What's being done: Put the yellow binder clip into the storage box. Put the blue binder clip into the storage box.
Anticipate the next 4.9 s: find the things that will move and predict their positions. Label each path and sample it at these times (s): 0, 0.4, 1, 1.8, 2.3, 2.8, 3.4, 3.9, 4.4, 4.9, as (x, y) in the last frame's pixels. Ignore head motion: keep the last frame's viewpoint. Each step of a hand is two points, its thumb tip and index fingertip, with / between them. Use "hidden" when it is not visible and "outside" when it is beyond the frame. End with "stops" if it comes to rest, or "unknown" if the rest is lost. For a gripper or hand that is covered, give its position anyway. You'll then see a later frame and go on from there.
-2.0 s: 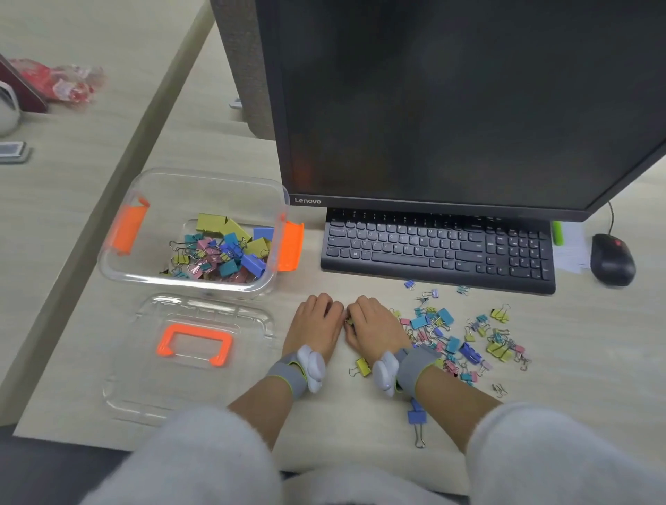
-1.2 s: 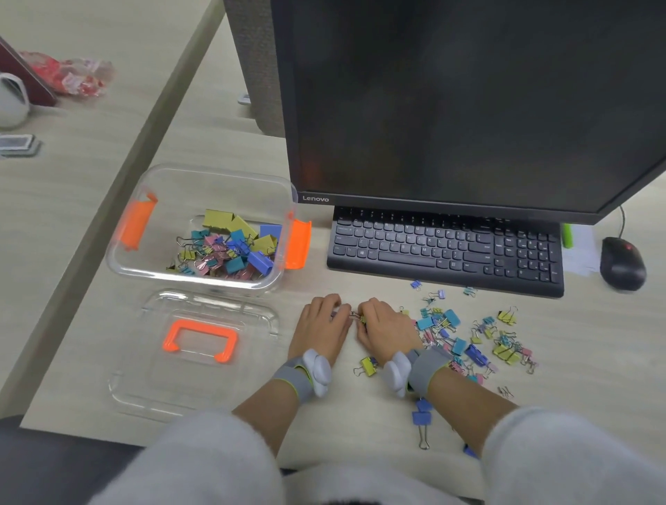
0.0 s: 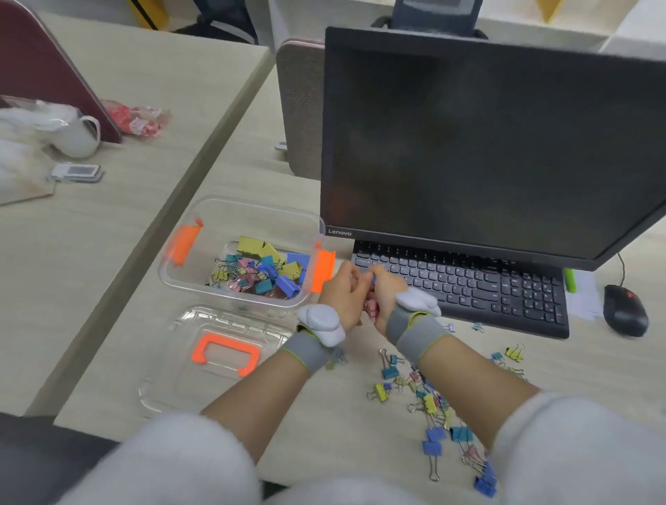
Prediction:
handful of small mixed binder clips: (369, 302) (296, 263) (251, 275) hidden hidden hidden hidden hidden hidden hidden
handful of teal and mixed binder clips: (388, 375) (388, 375) (388, 375) (388, 375) (387, 379) (396, 389) (416, 387) (418, 373) (413, 373) (382, 380)
left hand: (370, 272)/(361, 284) (294, 227)/(286, 245) (219, 255)/(231, 249) (349, 289)/(357, 286) (338, 363)/(340, 350) (397, 400)/(386, 360) (412, 399)/(402, 367) (408, 370)/(393, 367) (393, 393)/(384, 387) (369, 337)/(363, 348)
right hand: (367, 269)/(364, 279) (298, 238)/(293, 251) (241, 229)/(229, 258) (368, 289)/(363, 297) (372, 390)/(384, 345) (414, 399)/(416, 375) (419, 403)/(432, 373) (419, 398)/(435, 381) (414, 395)/(426, 368) (371, 396)/(392, 355)

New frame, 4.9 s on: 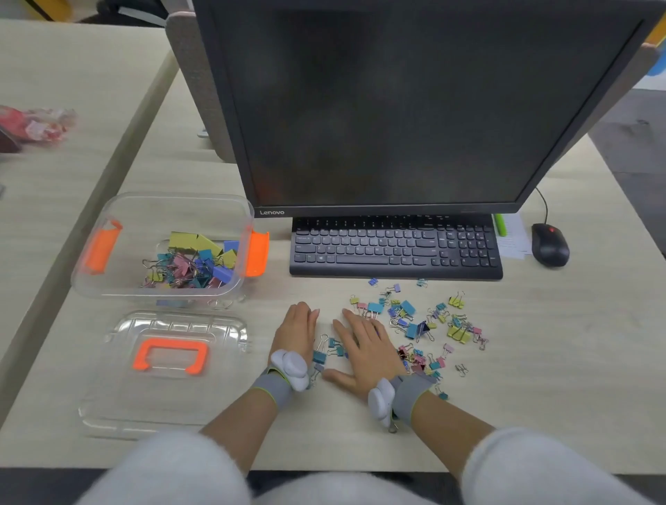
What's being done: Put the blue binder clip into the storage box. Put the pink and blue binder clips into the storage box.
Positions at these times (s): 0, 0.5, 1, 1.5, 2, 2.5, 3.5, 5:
handful of teal and mixed binder clips: (332, 349) (311, 359) (306, 349) (306, 348) (322, 349) (276, 320) (176, 256) hidden
left hand: (315, 310)/(311, 322) (280, 317)/(284, 326) (286, 343)/(276, 335) (280, 371)/(280, 355) (315, 359)/(313, 350) (312, 335)/(302, 337) (162, 240)/(156, 254) (385, 340)/(383, 316)
right hand: (324, 367)/(341, 324) (292, 385)/(302, 327) (306, 347)/(320, 343) (318, 346)/(329, 349) (326, 333)/(340, 336) (347, 315)/(347, 310) (201, 226)/(199, 238) (410, 326)/(415, 315)

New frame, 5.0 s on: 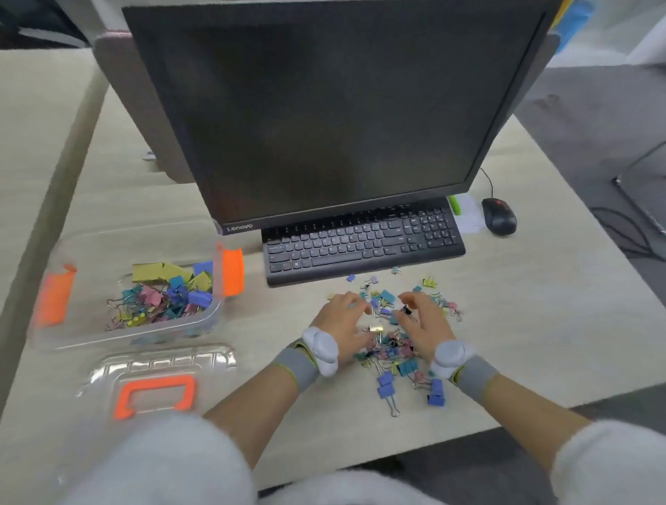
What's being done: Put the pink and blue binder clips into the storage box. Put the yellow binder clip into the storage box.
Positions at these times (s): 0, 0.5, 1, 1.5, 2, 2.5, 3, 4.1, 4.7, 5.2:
handful of pink and blue binder clips: (399, 354) (409, 360) (412, 349) (409, 348) (406, 344) (395, 335) (376, 318) (142, 282) (131, 298) hidden
left hand: (374, 331)/(368, 309) (405, 398)/(410, 336) (404, 361)/(402, 319) (398, 364)/(398, 342) (398, 361)/(387, 347) (383, 337)/(380, 330) (365, 294)/(359, 306) (111, 252)/(136, 265) (85, 255)/(121, 273) (153, 216)/(176, 226)
right hand: (394, 314)/(396, 302) (427, 360)/(437, 329) (421, 340)/(433, 315) (399, 366)/(418, 339) (401, 357)/(417, 345) (410, 344)/(415, 349) (393, 320)/(393, 322) (135, 268)/(130, 278) (104, 252)/(124, 274) (193, 216)/(181, 239)

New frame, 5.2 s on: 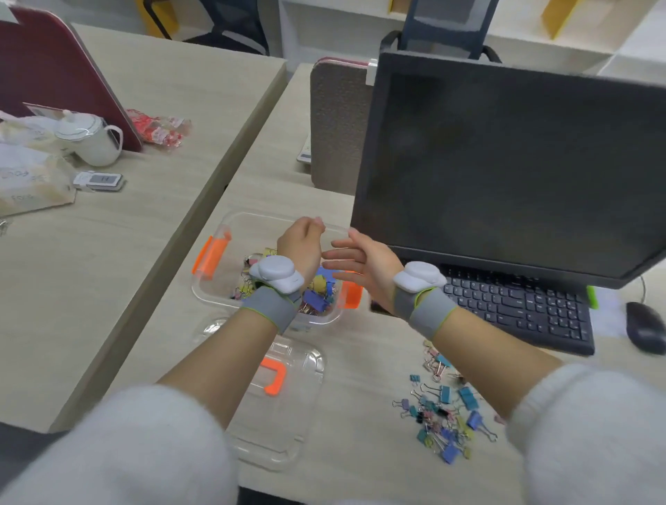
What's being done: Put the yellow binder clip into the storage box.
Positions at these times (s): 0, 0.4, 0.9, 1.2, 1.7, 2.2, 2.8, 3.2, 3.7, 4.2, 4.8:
handful of mostly yellow binder clips: (544, 398) (544, 398) (544, 398) (541, 392) (535, 390) (535, 392) (535, 387) (535, 384) (535, 379) (484, 307) (328, 255)
left hand: (315, 219)/(326, 232) (428, 282)/(428, 294) (480, 346)/(471, 340) (503, 363)/(495, 337) (513, 375)/(517, 351) (531, 379)/(525, 367) (519, 385)/(515, 373) (511, 372)/(502, 364) (530, 355)/(528, 360) (465, 289)/(471, 299) (320, 244)/(320, 250)
right hand: (348, 230)/(330, 246) (462, 302)/(448, 309) (584, 385)/(583, 376) (543, 401)/(575, 378) (525, 394)/(551, 364) (525, 399)/(541, 387) (532, 386)/(534, 382) (532, 391)/(527, 388) (532, 373)/(529, 370) (483, 292)/(477, 295) (327, 238)/(320, 244)

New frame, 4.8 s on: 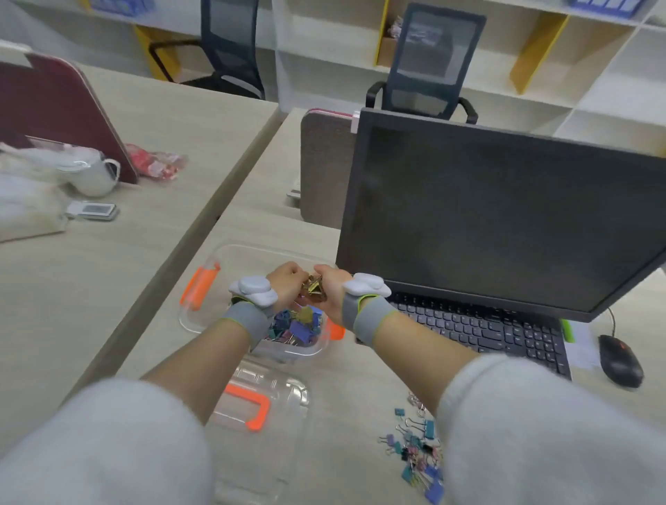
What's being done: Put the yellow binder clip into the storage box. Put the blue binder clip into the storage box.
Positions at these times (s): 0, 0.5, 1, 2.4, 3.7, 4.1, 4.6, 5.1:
handful of mostly yellow binder clips: (312, 286) (302, 288) (300, 308) hidden hidden hidden hidden hidden
handful of blue and teal binder clips: (456, 417) (456, 417) (456, 417) (456, 417) (464, 416) (456, 417) (451, 416) (450, 401)
left hand: (305, 275)/(305, 281) (297, 263)/(303, 277) (301, 256)/(309, 271) (455, 353)/(452, 367) (456, 433)/(454, 385) (441, 412)/(445, 389) (438, 411)/(440, 391) (436, 402)/(432, 385)
right hand: (312, 270)/(305, 275) (299, 255)/(295, 274) (311, 254)/(307, 271) (491, 371)/(476, 376) (456, 461)/(465, 402) (457, 432)/(459, 406) (439, 431)/(449, 390) (456, 411)/(459, 400)

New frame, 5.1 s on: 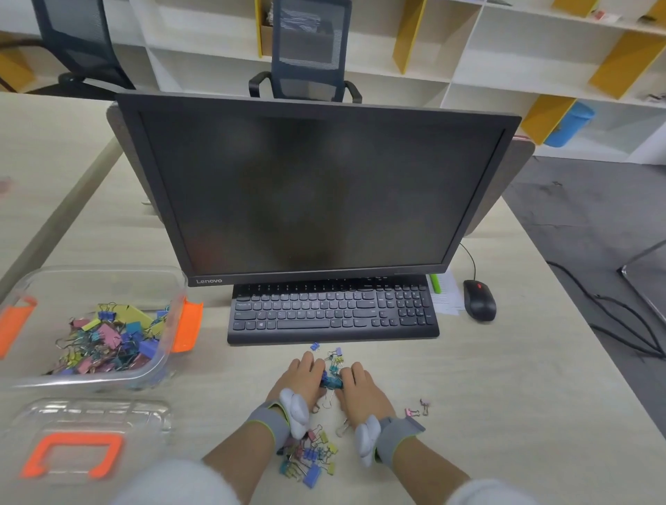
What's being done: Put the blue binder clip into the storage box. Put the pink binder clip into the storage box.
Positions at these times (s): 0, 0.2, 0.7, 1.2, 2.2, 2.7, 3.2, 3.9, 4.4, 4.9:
handful of blue and teal binder clips: (332, 379) (332, 380) (324, 377) (322, 379) (227, 313) (130, 300) (131, 325) hidden hidden hidden
small pink binder clip: (411, 412) (411, 412) (411, 412) (411, 412) (411, 412) (411, 412) (411, 412) (411, 412) (411, 412) (380, 415)
left hand: (319, 384)/(317, 367) (317, 383)/(316, 370) (314, 371)/(308, 361) (298, 375)/(299, 369) (227, 289)/(228, 294) (117, 269)/(131, 288) (99, 268)/(131, 282) (269, 290)/(277, 299) (328, 355)/(327, 345) (344, 385)/(356, 371)
right hand: (337, 386)/(343, 375) (337, 387)/(342, 371) (335, 387)/(340, 374) (342, 396)/(348, 384) (220, 306)/(215, 296) (125, 278)/(143, 283) (140, 258)/(139, 280) (350, 290)/(324, 305) (457, 390)/(440, 390) (398, 414)/(382, 402)

